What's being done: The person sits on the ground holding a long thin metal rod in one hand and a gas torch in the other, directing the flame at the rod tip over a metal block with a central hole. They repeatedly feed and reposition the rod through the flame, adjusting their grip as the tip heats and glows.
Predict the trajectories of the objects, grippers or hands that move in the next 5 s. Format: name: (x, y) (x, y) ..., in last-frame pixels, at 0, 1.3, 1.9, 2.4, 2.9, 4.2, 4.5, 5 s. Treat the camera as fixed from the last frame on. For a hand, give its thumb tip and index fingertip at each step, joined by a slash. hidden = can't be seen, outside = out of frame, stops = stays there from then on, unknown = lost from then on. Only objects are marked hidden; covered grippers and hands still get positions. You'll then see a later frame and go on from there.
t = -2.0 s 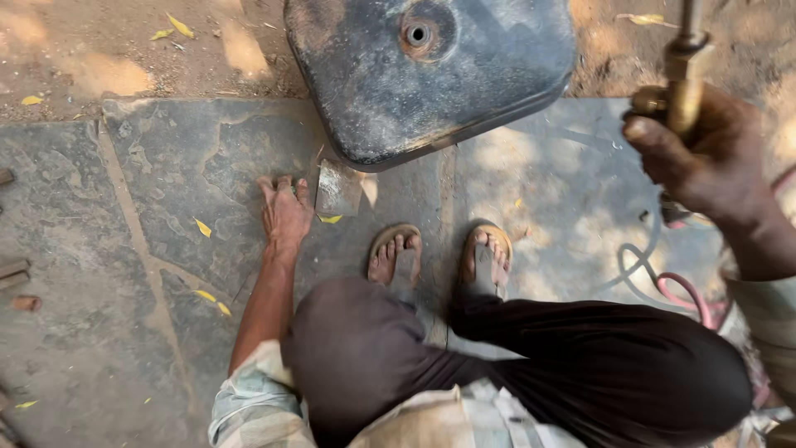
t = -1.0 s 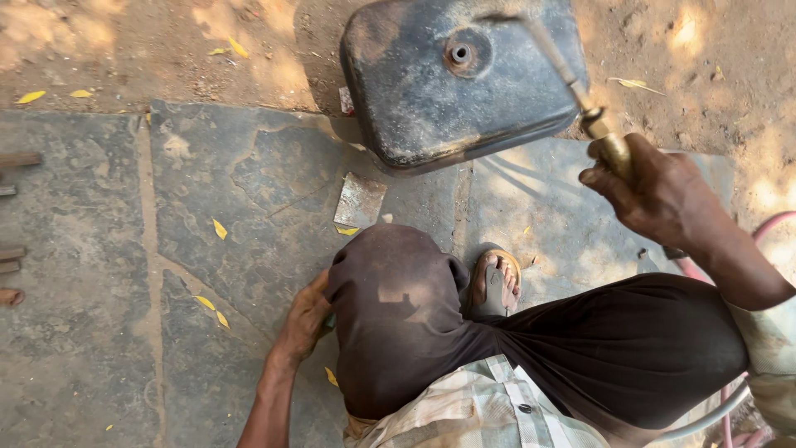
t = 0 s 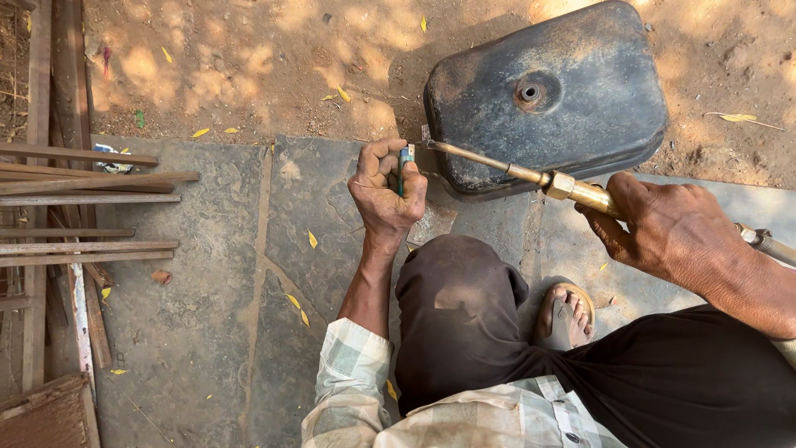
brass gas torch: (558, 185) (678, 163) (647, 166) (639, 160) (637, 164) (636, 156) stops
small blue-green lighter: (405, 169) (386, 254) hidden hidden hidden hidden hidden hidden
long thin copper-coloured filler rod: hidden hidden (222, 335) (336, 198) (385, 227) (417, 238) (423, 234) (428, 237)
left hand: (411, 165)/(400, 144) (336, 256)/(342, 242) (282, 275)/(291, 287) (480, 133)/(470, 125) (489, 147)/(484, 139) (495, 146)/(497, 136) stops
right hand: (588, 222)/(626, 212) (669, 209)/(672, 208) (644, 201)/(650, 202) (635, 198)/(648, 200) (635, 208)/(645, 211) (632, 191)/(648, 189) stops

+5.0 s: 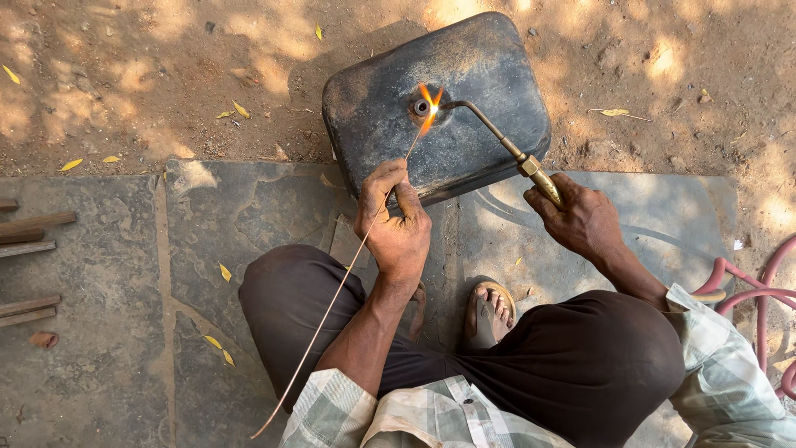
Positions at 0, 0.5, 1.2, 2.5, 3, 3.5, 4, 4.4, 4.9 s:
long thin copper-coloured filler rod: (343, 281) (344, 287) (351, 284) (369, 283) (373, 288) (375, 291) (381, 291) stops
left hand: (404, 178)/(403, 171) (407, 183)/(406, 177) (412, 184)/(412, 178) (417, 184)/(417, 176) (418, 183)/(420, 175) stops
right hand: (529, 198)/(544, 198) (525, 199)/(536, 201) (527, 201)/(541, 206) (524, 201)/(536, 211) stops

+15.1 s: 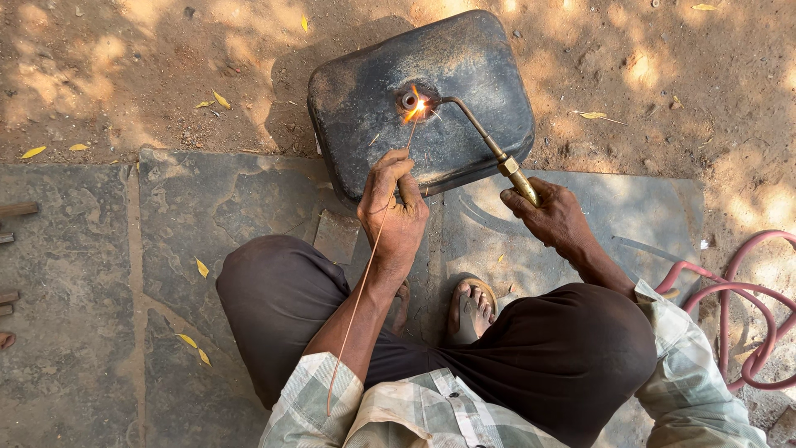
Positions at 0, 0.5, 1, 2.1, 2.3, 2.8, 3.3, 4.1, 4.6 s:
long thin copper-coloured filler rod: (369, 265) (368, 264) (359, 263) (316, 237) stops
left hand: (409, 171)/(411, 162) (409, 170)/(411, 161) (405, 167)/(406, 160) (391, 158)/(384, 152) stops

